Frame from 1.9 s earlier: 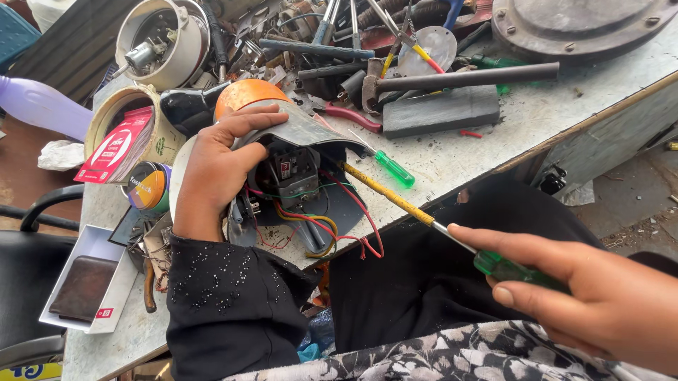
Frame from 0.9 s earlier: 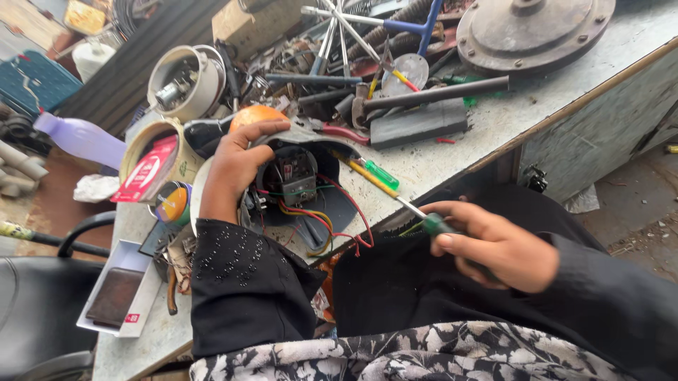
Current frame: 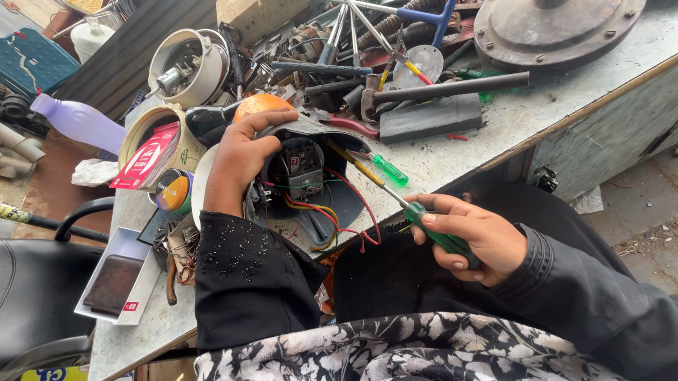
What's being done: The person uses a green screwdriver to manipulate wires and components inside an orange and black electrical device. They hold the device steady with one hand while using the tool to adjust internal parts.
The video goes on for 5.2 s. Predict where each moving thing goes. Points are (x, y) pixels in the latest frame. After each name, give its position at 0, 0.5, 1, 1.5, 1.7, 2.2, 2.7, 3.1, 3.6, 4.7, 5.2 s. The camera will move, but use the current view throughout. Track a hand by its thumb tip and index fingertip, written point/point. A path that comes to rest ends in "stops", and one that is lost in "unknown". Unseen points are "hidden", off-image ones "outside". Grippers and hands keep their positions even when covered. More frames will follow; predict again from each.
right hand: (431, 218)/(404, 200) (428, 222)/(403, 204) (428, 221)/(403, 202) (419, 220)/(395, 196) (417, 227)/(403, 192) (438, 238)/(396, 189) (420, 240)/(407, 197) (428, 241)/(413, 199) (428, 235)/(412, 194) (428, 233)/(409, 197) (441, 238)/(406, 198)

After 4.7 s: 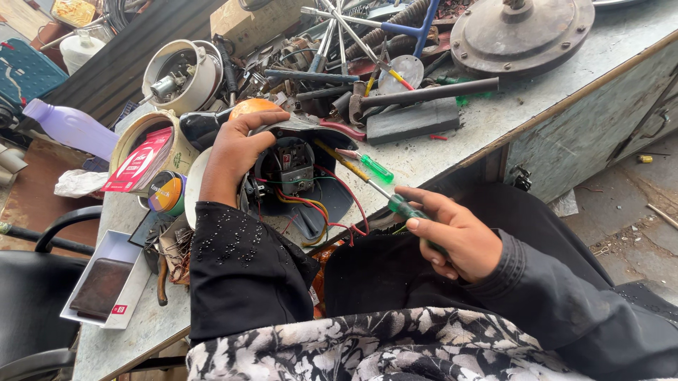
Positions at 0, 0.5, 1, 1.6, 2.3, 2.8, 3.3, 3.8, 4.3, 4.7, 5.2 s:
long green-handled screwdriver with yellow shaft: (389, 197) (386, 189) (389, 196) (382, 200) (394, 186) (394, 186) (391, 185) (396, 182) stops
left hand: (268, 139)/(285, 116) (270, 138)/(285, 115) (374, 196)/(390, 178) (370, 192)/(381, 179) (258, 91)/(272, 91) (280, 107)/(296, 116) (288, 116)/(296, 117) stops
right hand: (414, 224)/(396, 193) (425, 228)/(392, 191) (400, 233)/(397, 184) (412, 249)/(398, 208) (423, 210)/(398, 184) (420, 220)/(400, 178) (418, 221)/(392, 185) (410, 204)/(426, 193) (411, 204)/(414, 175) (418, 201)/(427, 181) (417, 206)/(430, 194)

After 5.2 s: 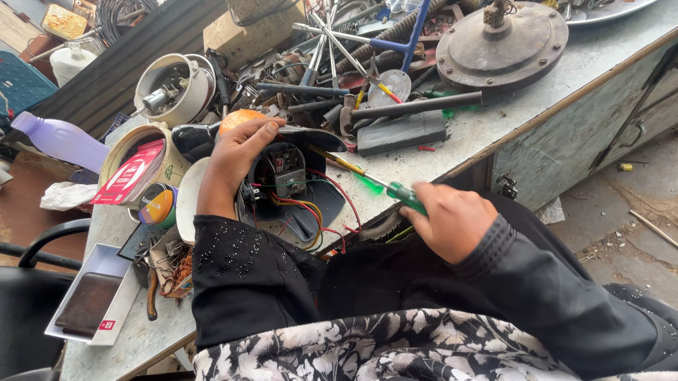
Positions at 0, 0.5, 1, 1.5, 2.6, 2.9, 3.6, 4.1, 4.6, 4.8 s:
long green-handled screwdriver with yellow shaft: (386, 186) (385, 184) (388, 185) (388, 192) (384, 200) stops
right hand: (403, 212)/(416, 200) (407, 212)/(408, 174) (408, 212)/(412, 182) (405, 218)/(407, 200) (405, 227)/(390, 195) (405, 223)/(392, 192) stops

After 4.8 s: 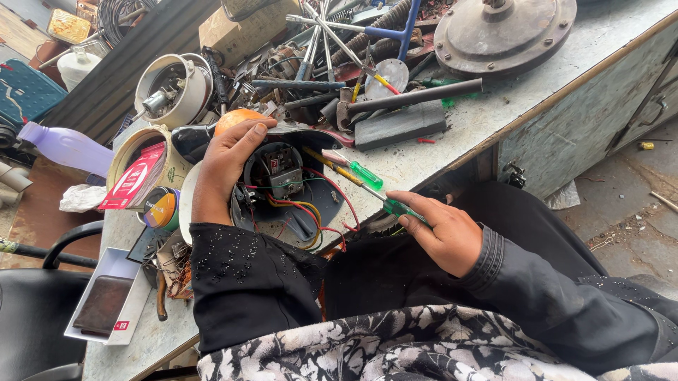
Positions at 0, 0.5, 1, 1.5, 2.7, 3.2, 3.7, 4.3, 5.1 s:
left hand: (260, 127)/(274, 125) (262, 128)/(274, 126) (261, 128)/(275, 125) (260, 130)/(274, 129) (259, 128)/(274, 126) (259, 128)/(274, 126) (261, 128)/(274, 126) (260, 128)/(273, 126) (252, 123)/(264, 116)
right hand: (401, 220)/(390, 193) (403, 216)/(392, 189) (399, 221)/(388, 193) (404, 219)/(393, 191) (409, 214)/(391, 194) (409, 214)/(390, 194) (411, 213)/(393, 194) (416, 204)/(390, 195) (406, 212)/(397, 179)

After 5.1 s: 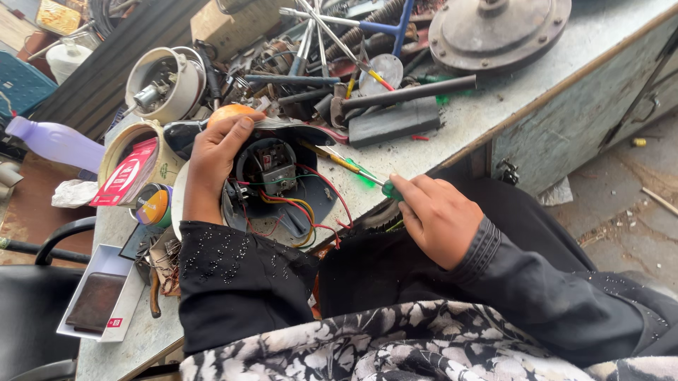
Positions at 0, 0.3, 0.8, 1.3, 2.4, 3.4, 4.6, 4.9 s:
left hand: (248, 119)/(260, 112) (284, 181)/(283, 173) (371, 178)/(379, 175) (365, 181)/(376, 174) (377, 184)/(384, 164) (385, 188)/(386, 170) (383, 187)/(385, 170) (377, 184)/(378, 165)
right hand: (402, 209)/(393, 176) (405, 209)/(389, 183) (408, 220)/(389, 197) (419, 218)/(403, 185) (424, 207)/(397, 179) (421, 209)/(406, 177) (420, 206)/(406, 174) (418, 227)/(400, 186)

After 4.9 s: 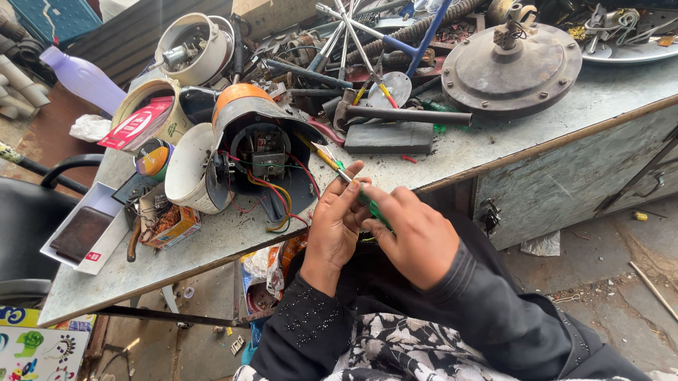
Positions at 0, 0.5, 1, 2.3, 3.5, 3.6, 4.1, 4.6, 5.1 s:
left hand: (351, 181)/(359, 164) (348, 182)/(353, 160) (346, 177)/(361, 161) (346, 180)/(355, 159) (345, 193)/(346, 166) (344, 193)/(342, 163) (349, 196)/(349, 170) (347, 195)/(347, 168) (350, 200)/(354, 174)
right hand: (374, 228)/(367, 186) (377, 219)/(369, 183) (382, 220)/(364, 195) (374, 218)/(382, 185) (363, 227)/(351, 191) (362, 224)/(349, 188) (368, 229)/(357, 193) stops

